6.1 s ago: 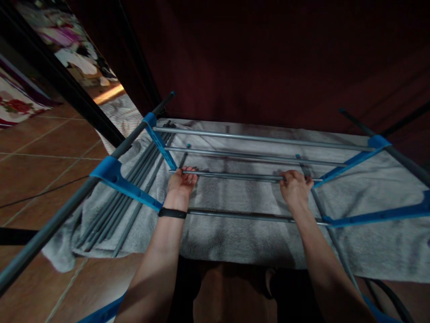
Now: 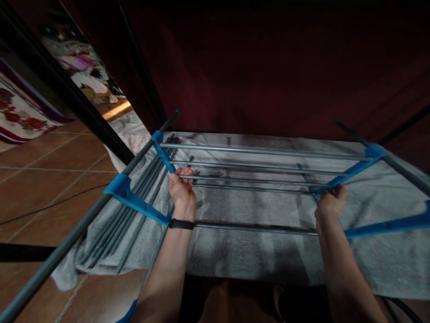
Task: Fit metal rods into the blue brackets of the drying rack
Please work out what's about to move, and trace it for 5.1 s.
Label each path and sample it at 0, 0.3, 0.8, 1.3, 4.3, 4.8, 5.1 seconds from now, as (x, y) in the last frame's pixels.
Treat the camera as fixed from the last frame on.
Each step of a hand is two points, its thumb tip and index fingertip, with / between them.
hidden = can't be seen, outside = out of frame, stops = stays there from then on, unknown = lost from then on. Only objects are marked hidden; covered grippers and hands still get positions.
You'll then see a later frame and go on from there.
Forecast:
drying rack frame with blue brackets: hidden (254, 228) (254, 227) (252, 226) (242, 228) stops
left hand: (171, 175)/(180, 171) (174, 174)/(181, 170) (181, 174)/(183, 170) (182, 175)/(184, 171) (163, 170)/(173, 176) (165, 171)/(174, 172) (165, 170)/(174, 172)

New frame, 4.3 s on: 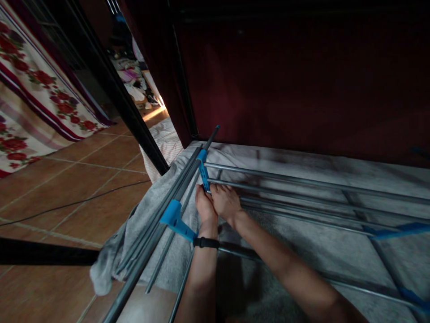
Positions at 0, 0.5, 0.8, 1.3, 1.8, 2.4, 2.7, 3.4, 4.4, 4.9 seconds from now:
grey metal rod: (286, 209) (287, 209) (288, 210) (288, 210) (289, 210) (283, 207) (281, 200) stops
drying rack frame with blue brackets: (282, 265) (284, 265) (285, 266) (284, 266) (285, 266) (281, 265) (290, 267) (294, 266) (312, 267) (319, 268)
left hand: (199, 185)/(207, 192) (200, 186)/(208, 187) (200, 185)/(208, 188) (200, 186)/(209, 187) (201, 185)/(210, 188) (201, 186)/(211, 191) (201, 187)/(210, 186) (211, 191)/(201, 186) (327, 208)/(330, 194) (335, 206)/(329, 199)
right hand: (210, 192)/(211, 191) (208, 193)/(209, 193) (209, 193)/(209, 193) (213, 195)/(210, 191) (214, 194)/(210, 189) (213, 194)/(209, 188) (233, 202)/(226, 187) (307, 219)/(298, 207) (409, 224)/(426, 212) (419, 223)/(420, 215)

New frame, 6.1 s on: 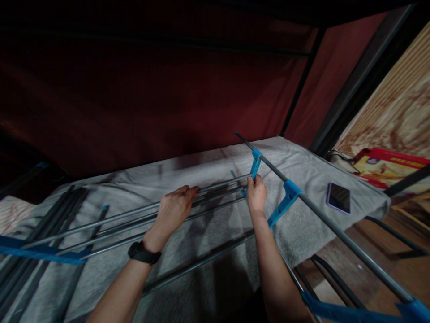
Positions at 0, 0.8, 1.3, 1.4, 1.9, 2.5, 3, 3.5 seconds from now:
left hand: (196, 195)/(198, 189) (196, 194)/(199, 190) (202, 226)/(211, 217) (204, 226)/(212, 218) (208, 211)/(211, 209) stops
right hand: (251, 179)/(249, 179) (250, 180)/(248, 179) (248, 187)/(244, 181) (248, 191)/(245, 183) (249, 198)/(247, 190) (246, 197)/(247, 190) stops

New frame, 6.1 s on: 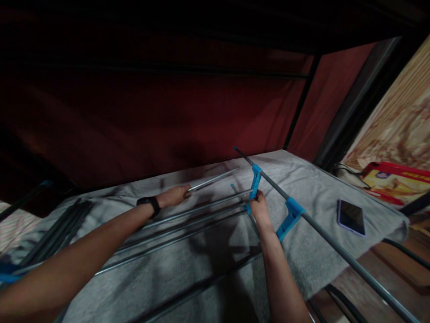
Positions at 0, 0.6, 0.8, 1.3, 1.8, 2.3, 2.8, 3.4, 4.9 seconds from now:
grey metal rod: (168, 196) (160, 190) (164, 197) (162, 206) (163, 209) (160, 206) (158, 205) (158, 205) (181, 202)
drying rack frame with blue brackets: (212, 281) (204, 290) (208, 289) (208, 284) (208, 287) (207, 286) (207, 285) (209, 285) outside
left hand: (189, 190)/(189, 191) (174, 193)/(185, 183) (172, 202)/(187, 187) (169, 212)/(185, 195) (171, 214)/(187, 197) (170, 212)/(186, 195) (170, 210)/(186, 194) (178, 201)/(188, 194) outside
right hand: (252, 200)/(252, 191) (258, 187)/(259, 176) (259, 186)/(260, 174) (258, 185)/(262, 171) (258, 185)/(260, 171) (258, 186)/(260, 171) (257, 186)/(260, 171) (256, 189)/(259, 173) (219, 198)/(215, 189)

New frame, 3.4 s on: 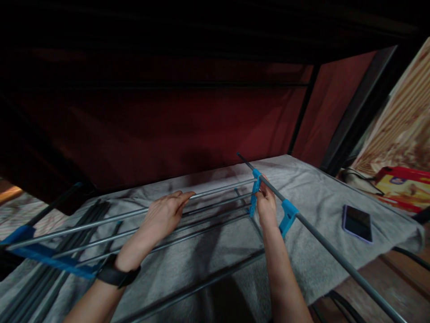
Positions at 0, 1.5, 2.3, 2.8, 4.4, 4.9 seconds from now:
grey metal rod: (168, 204) (187, 202) (191, 203) (188, 203) (185, 202) (185, 201)
drying rack frame with blue brackets: (212, 280) (181, 313) (185, 309) (183, 310) (194, 295) (193, 296)
left hand: (185, 201)/(194, 195) (44, 204)/(51, 201) (51, 237)/(52, 233) (56, 228)/(57, 234) (71, 243)/(78, 230) (73, 238)/(80, 231)
right hand: (257, 192)/(260, 177) (221, 199)/(217, 191) (221, 200)/(218, 192) (207, 206)/(202, 197) (207, 201)/(201, 197) (207, 200)/(201, 194)

